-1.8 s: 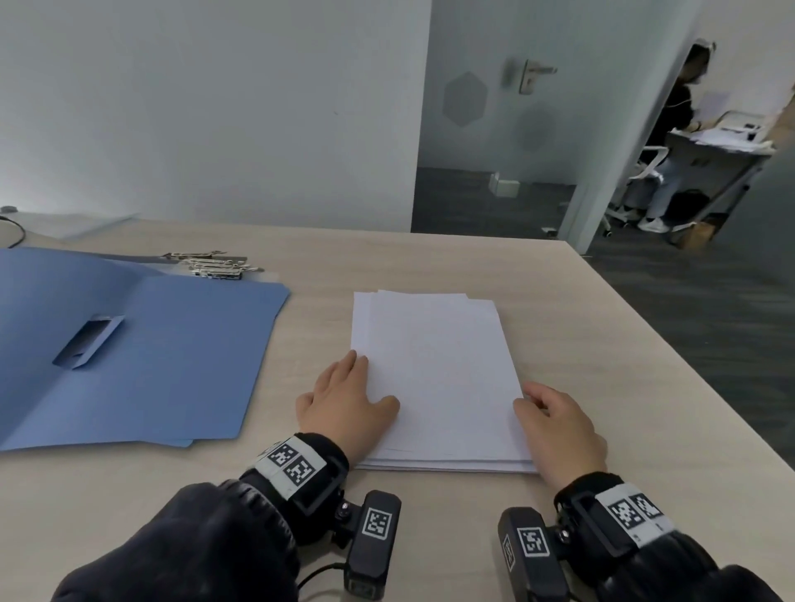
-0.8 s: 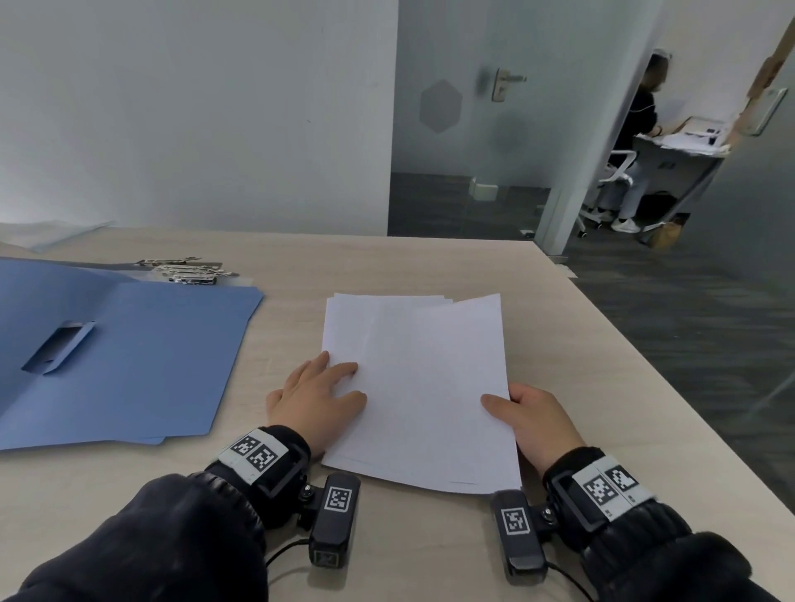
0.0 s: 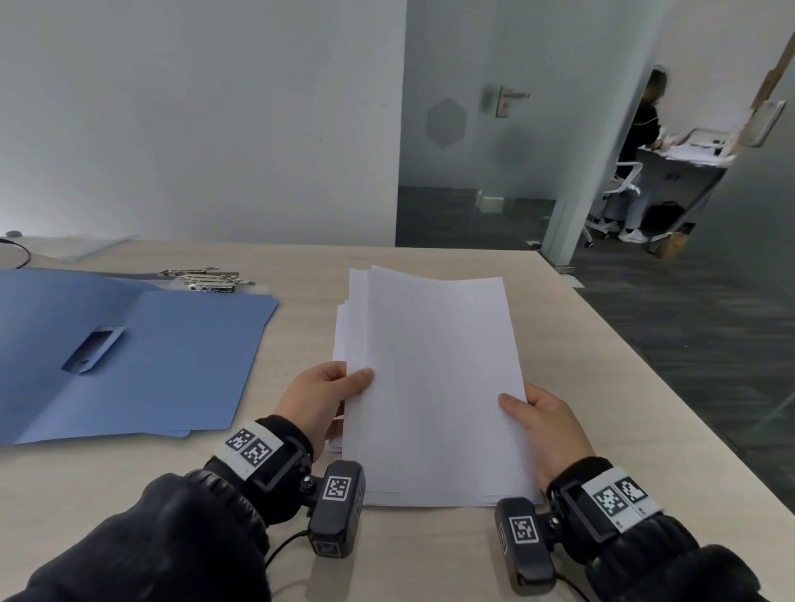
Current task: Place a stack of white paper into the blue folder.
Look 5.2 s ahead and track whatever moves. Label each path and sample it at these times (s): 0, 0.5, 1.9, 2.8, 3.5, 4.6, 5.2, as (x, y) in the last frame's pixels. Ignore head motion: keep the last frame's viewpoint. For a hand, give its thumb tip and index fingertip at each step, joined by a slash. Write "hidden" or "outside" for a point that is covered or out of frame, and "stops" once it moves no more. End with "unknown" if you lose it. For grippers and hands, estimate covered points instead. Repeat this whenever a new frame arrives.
stack of white paper: (437, 385) (444, 378) (453, 253) (437, 303) (393, 294) (169, 341) (167, 345)
blue folder: (109, 355) (109, 355) (109, 355) (109, 355) (109, 355) (77, 353) (73, 340)
left hand: (371, 373)/(369, 385) (367, 360)/(385, 369) (365, 287)/(374, 265) (368, 315)/(361, 288) (314, 319)/(331, 312) outside outside
right hand: (498, 399)/(488, 395) (505, 395)/(493, 391) (511, 316)/(499, 300) (488, 317)/(486, 304) (442, 342)/(434, 334) (211, 364)/(215, 365) (213, 365)/(207, 366)

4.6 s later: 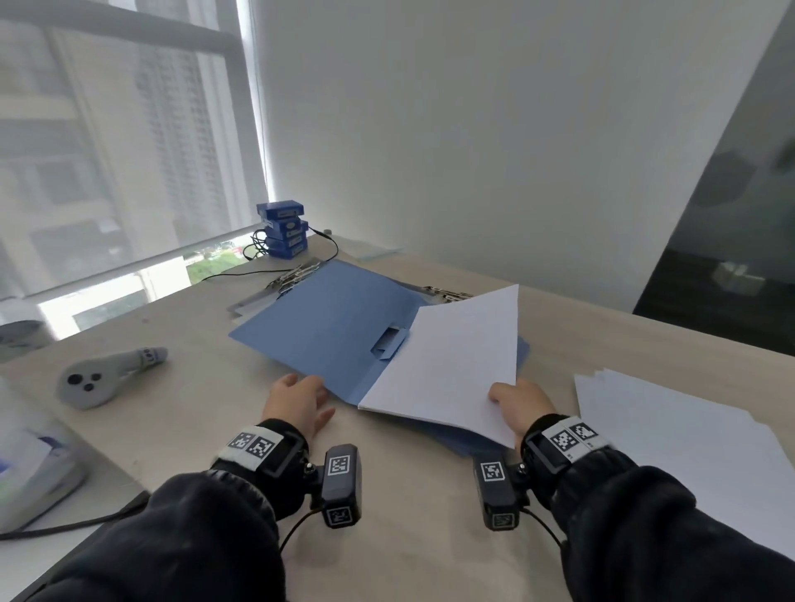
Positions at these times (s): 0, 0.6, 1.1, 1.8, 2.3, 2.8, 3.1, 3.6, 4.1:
stack of white paper: (457, 360) (451, 361) (451, 360) (452, 362) (465, 430) hidden hidden hidden hidden
blue folder: (366, 338) (369, 326) (370, 333) (404, 332) (453, 358) (448, 361) (486, 366) (549, 384) (593, 425)
left hand: (322, 382)/(315, 373) (342, 389)/(344, 368) (346, 394)/(354, 385) (374, 370)/(380, 374) (385, 389)/(388, 372) (374, 398)/(375, 361) (391, 415)/(395, 374) (435, 339)/(417, 292) (476, 368)/(443, 377)
right hand: (490, 395)/(489, 396) (485, 394)/(480, 393) (484, 390)/(481, 388) (479, 392)/(476, 387) (498, 392)/(496, 383) (519, 384)/(508, 391) (528, 401)/(517, 390) (611, 419)/(604, 404) (675, 456)/(660, 442)

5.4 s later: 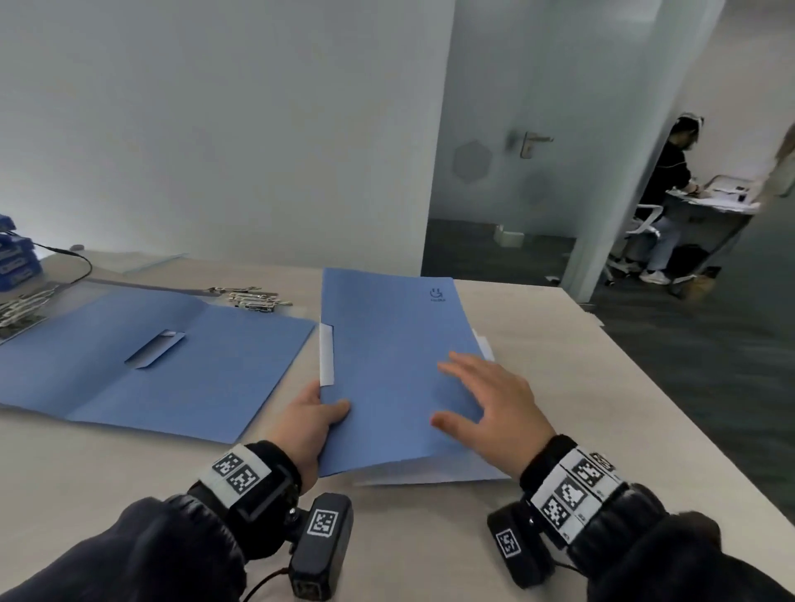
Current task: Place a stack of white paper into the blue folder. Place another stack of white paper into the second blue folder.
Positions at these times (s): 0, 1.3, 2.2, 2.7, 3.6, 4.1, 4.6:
blue folder: (395, 370) (529, 308) (425, 343) stops
stack of white paper: hidden (438, 403) (425, 404) (425, 417) (423, 329) (431, 334) (432, 335)
left hand: (349, 406)/(355, 384) (400, 407)/(414, 402) (363, 405)/(363, 387) (362, 417)/(362, 405) (356, 361)/(358, 334) (371, 372)/(374, 364) (362, 373)/(372, 372)
right hand: (430, 414)/(435, 358) (540, 352)/(523, 333) (475, 389)/(472, 382) (468, 421)/(467, 415) (473, 369)/(465, 348) (460, 395)/(455, 379) (456, 401)/(452, 385)

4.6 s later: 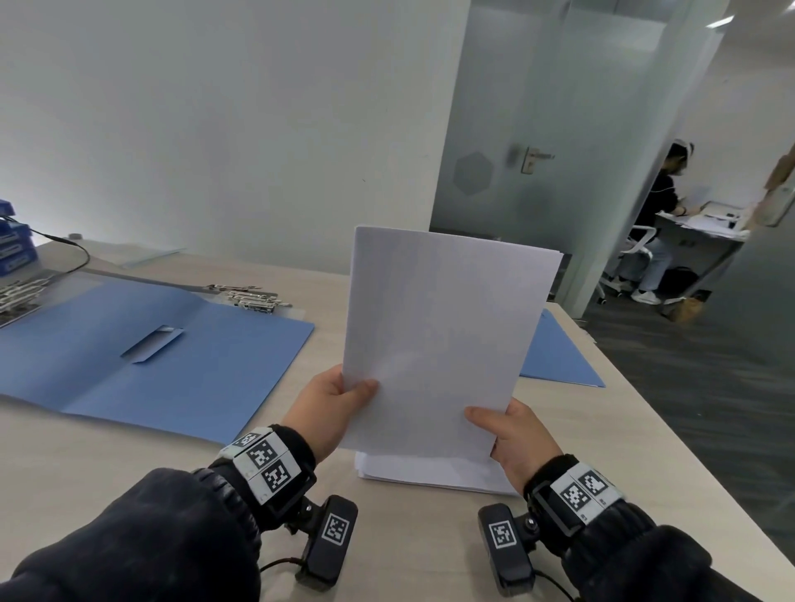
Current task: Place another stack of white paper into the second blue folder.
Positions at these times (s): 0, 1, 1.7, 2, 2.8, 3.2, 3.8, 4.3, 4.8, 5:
stack of white paper: (441, 345) (306, 360) (250, 390) (249, 393) (261, 472) (266, 470) hidden hidden hidden hidden
blue folder: (149, 353) (150, 394) (152, 401) (148, 386) (266, 389) (245, 388) (286, 367) (327, 375) (363, 387) (372, 399)
left hand: (370, 378)/(380, 378) (168, 451)/(209, 443) outside outside/(17, 421) (148, 442)/(159, 433) (130, 447)/(139, 416) (175, 425)/(180, 399) (213, 351)/(206, 336) (269, 360)/(272, 380) (282, 376)/(301, 372)
right hand: (461, 412)/(458, 395) (348, 404)/(342, 396) (282, 429)/(283, 428) (279, 432)/(288, 426) (285, 405)/(273, 416) (282, 404)/(277, 413) (321, 396)/(313, 378) (385, 394)/(376, 374) (423, 406)/(415, 385) (434, 415)/(425, 393)

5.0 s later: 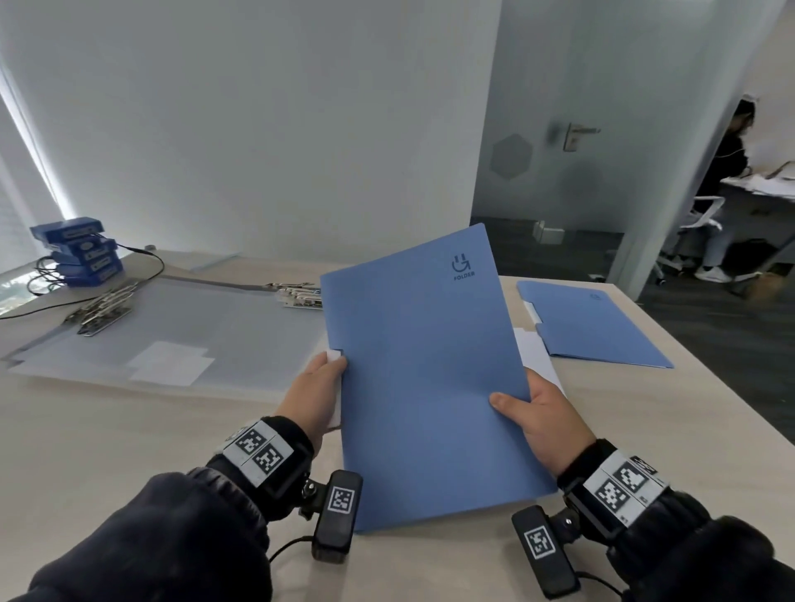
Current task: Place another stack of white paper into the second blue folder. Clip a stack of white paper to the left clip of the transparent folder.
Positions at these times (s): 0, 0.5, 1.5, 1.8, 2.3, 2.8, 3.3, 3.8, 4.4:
blue folder: (429, 382) (467, 376) (605, 321) (605, 316) (596, 317) stops
stack of white paper: hidden hidden (497, 395) (497, 395) (497, 395) (497, 395) (495, 394) (495, 395) (481, 396)
left hand: (345, 361)/(362, 357) (405, 421)/(412, 375) (459, 382)/(458, 360) (460, 393)/(464, 370) (462, 389)/(465, 372) (453, 398)/(449, 382) (449, 413)/(454, 401) (446, 407)/(452, 400) (419, 400)/(428, 386)
right hand: (493, 394)/(483, 373) (526, 391)/(519, 372) (626, 377)/(623, 362) (624, 359)/(619, 347) (628, 349)/(622, 352) (599, 403)/(586, 404) (580, 417)/(566, 407) (576, 420)/(564, 406) (565, 417)/(550, 405)

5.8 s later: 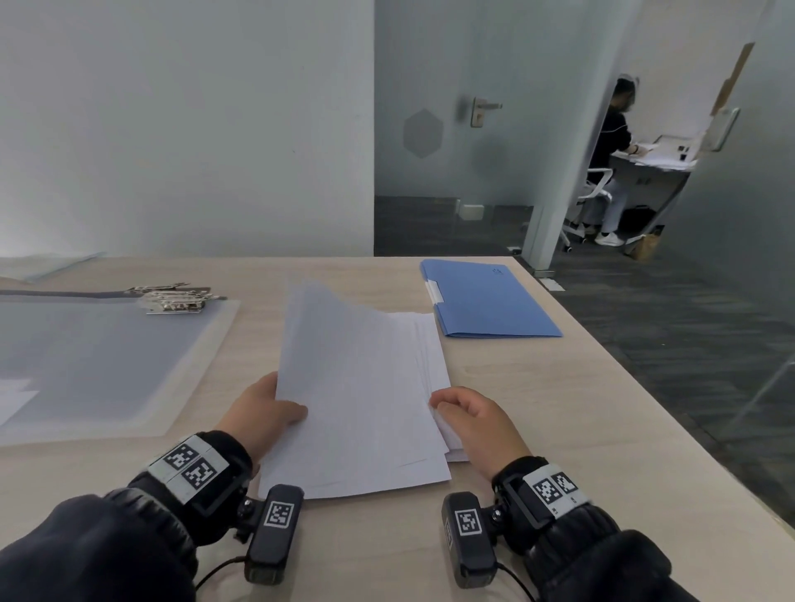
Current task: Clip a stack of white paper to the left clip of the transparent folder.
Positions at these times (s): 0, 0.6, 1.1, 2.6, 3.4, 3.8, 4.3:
stack of white paper: (358, 397) (292, 346) (193, 389) (285, 338) (192, 357) (74, 451) (11, 488)
transparent folder with metal clips: (89, 364) (89, 364) (89, 364) (33, 422) (52, 477) outside outside
left hand: (305, 414)/(308, 384) (218, 401)/(218, 358) (88, 428)/(86, 379) (142, 456)/(147, 452) outside/(43, 520) outside outside
right hand: (442, 402)/(427, 396) (363, 351)/(358, 333) (254, 384)/(246, 364) (308, 377)/(304, 367) (215, 398)/(210, 387) (128, 464)/(120, 457) (73, 492)/(64, 483)

